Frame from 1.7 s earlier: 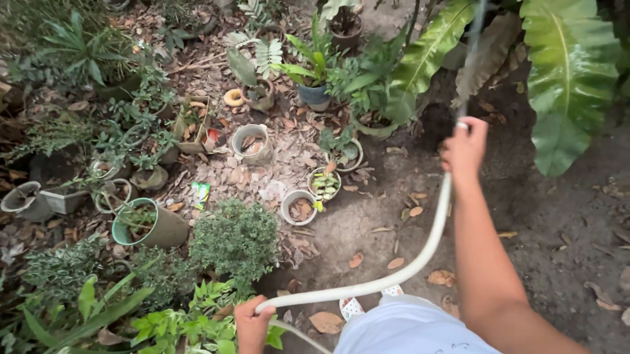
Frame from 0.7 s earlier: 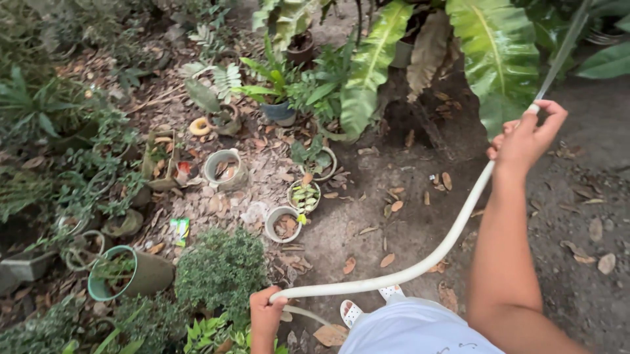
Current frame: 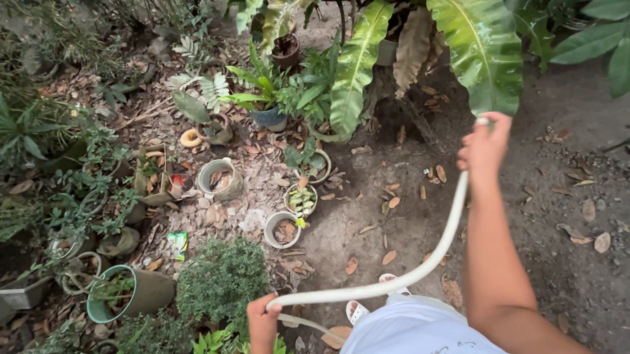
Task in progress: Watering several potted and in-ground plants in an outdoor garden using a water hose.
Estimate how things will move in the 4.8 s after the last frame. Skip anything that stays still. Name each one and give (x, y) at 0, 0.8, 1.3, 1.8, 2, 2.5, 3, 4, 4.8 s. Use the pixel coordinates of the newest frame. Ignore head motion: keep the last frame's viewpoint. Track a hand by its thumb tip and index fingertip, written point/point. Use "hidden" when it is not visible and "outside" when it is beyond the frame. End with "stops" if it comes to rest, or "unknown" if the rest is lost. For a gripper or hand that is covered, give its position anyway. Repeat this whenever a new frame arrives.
white garden hose: (408, 279) (387, 279) (370, 298) (365, 314) (372, 309) (401, 285) (398, 280) (398, 273) (361, 253)
left hand: (283, 302)/(273, 311) (269, 325)/(270, 326) outside/(261, 351) outside outside (285, 318)/(281, 324) (284, 317)/(285, 323) (286, 310)/(289, 315) (243, 270)/(232, 284)
right hand: (483, 122)/(484, 117) (443, 107)/(444, 102) (380, 124)/(379, 118) (342, 155)/(340, 152) (355, 166)/(353, 164) (434, 131)/(434, 125) (426, 138)/(426, 133) (429, 135)/(429, 130) (413, 133)/(414, 129)

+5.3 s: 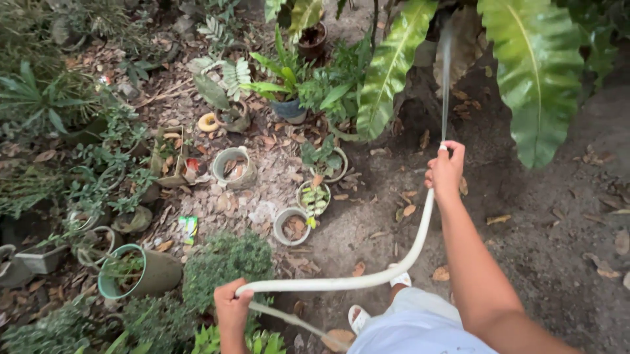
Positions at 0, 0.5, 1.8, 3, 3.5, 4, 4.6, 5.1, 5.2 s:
white garden hose: (372, 280) (381, 163) (379, 146) (373, 151) (367, 155) stops
left hand: (252, 289)/(243, 297) (274, 166)/(262, 177) (279, 151)/(269, 167) (271, 152)/(267, 168) (268, 156)/(265, 172) stops
right hand: (443, 148)/(444, 144) (450, 66)/(452, 62) (446, 47)/(448, 46) (441, 51)/(444, 49) (429, 60)/(431, 58) stops

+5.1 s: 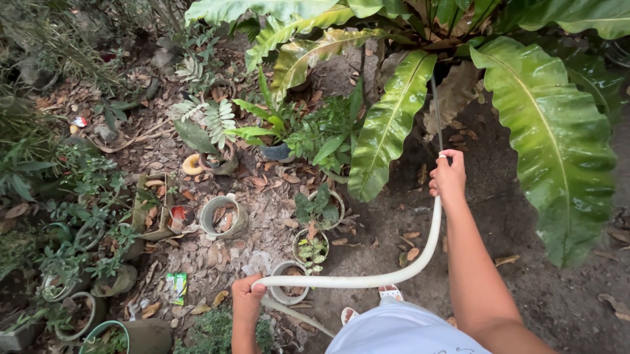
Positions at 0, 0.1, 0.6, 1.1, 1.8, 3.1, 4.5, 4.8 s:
white garden hose: (379, 280) (379, 280) (379, 280) (383, 281) (383, 280) (393, 282) (327, 341) (330, 322)
left hand: (261, 286)/(259, 295) (261, 286)/(259, 295) (262, 286)/(259, 296) (261, 288)/(260, 297) (259, 288)/(259, 298) (269, 293)/(264, 301) outside outside
right hand: (441, 158)/(442, 155) (441, 158)/(442, 155) (443, 158)/(444, 156) (452, 144)/(453, 141) (447, 146)/(448, 142) (456, 149)/(458, 147) (312, 202)/(312, 200) (309, 198)/(312, 198)

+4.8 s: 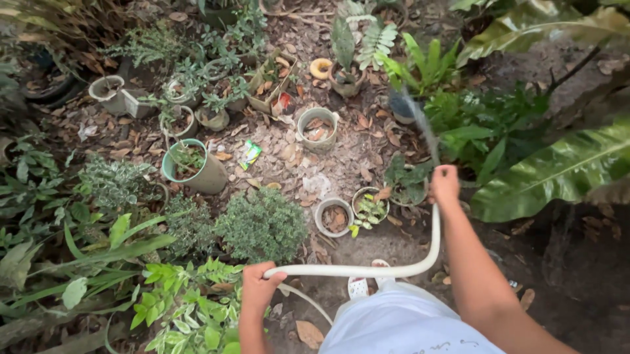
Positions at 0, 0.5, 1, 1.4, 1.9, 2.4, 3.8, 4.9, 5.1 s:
white garden hose: (386, 271) (394, 262) (398, 263) (392, 265) (399, 264) (394, 262) (406, 266) (388, 273) (386, 273)
left hand: (286, 272)/(268, 281) (298, 265)/(281, 275) (301, 259)/(283, 270) (292, 263)/(274, 273) (301, 257)/(281, 266) (295, 257)/(277, 267) (300, 258)/(280, 266) (282, 284)/(266, 294) (283, 283)/(267, 293)
right hand: (436, 164)/(437, 166) (437, 165)/(439, 165) (448, 160)/(449, 160) (433, 166)/(435, 166) (451, 165)/(452, 163) (444, 168)/(445, 168) (484, 142)/(489, 138) (434, 137)/(435, 135) (423, 141)/(424, 141)

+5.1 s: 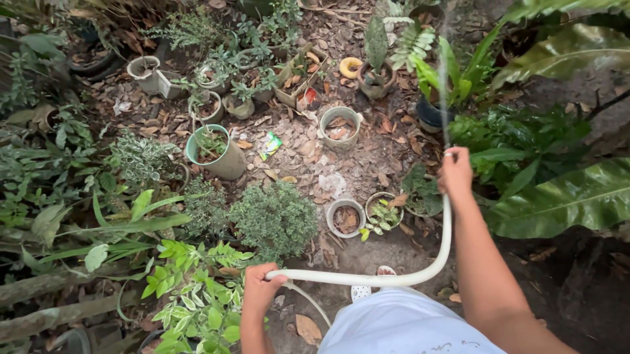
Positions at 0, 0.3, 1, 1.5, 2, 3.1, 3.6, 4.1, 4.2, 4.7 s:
white garden hose: (392, 281) (387, 284) (390, 286) (385, 289) (383, 286) (391, 283) (362, 296) (396, 311) (396, 317) (397, 352)
left hand: (288, 276)/(271, 283) (285, 279)/(270, 286) (286, 279)/(270, 286) (286, 279)/(271, 285) (283, 280)/(268, 288) (290, 276)/(273, 284) (276, 325)/(261, 341) (323, 320)/(312, 328) (326, 331)/(312, 338) outside
right hand: (447, 153)/(448, 153) (439, 164)/(439, 163) (439, 165)/(439, 163) (427, 172)/(427, 171) (422, 168)/(422, 168) (441, 167)/(442, 167) (380, 204)/(381, 209) (432, 240)/(432, 246) (427, 252)/(429, 255) (449, 257)/(449, 256)

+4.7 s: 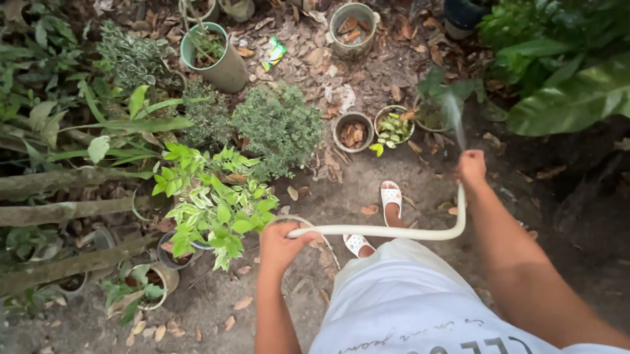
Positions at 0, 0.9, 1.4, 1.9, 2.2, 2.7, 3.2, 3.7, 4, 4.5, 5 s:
white garden hose: (399, 233) (401, 233) (399, 229) (419, 225) (418, 226) (392, 225) (374, 231) (364, 236) (371, 232) (401, 180) (443, 95)
left hand: (315, 236)/(297, 243) (314, 229)/(296, 238) (317, 221)/(297, 228) (334, 211)/(310, 220) (334, 215)/(310, 222) (313, 224)/(289, 234) (294, 242)/(276, 253) (284, 253)/(265, 267) (290, 246)/(273, 258) (328, 177)/(304, 193) (366, 91)/(343, 101)
right hand: (461, 155)/(461, 155) (469, 172)/(470, 169) (478, 163)/(478, 163) (516, 163)/(518, 164) (510, 164)/(512, 164) (463, 163)/(465, 162) (429, 169)/(430, 166) (414, 172)/(415, 168) (428, 170)/(428, 168) (465, 140)/(467, 139) outside

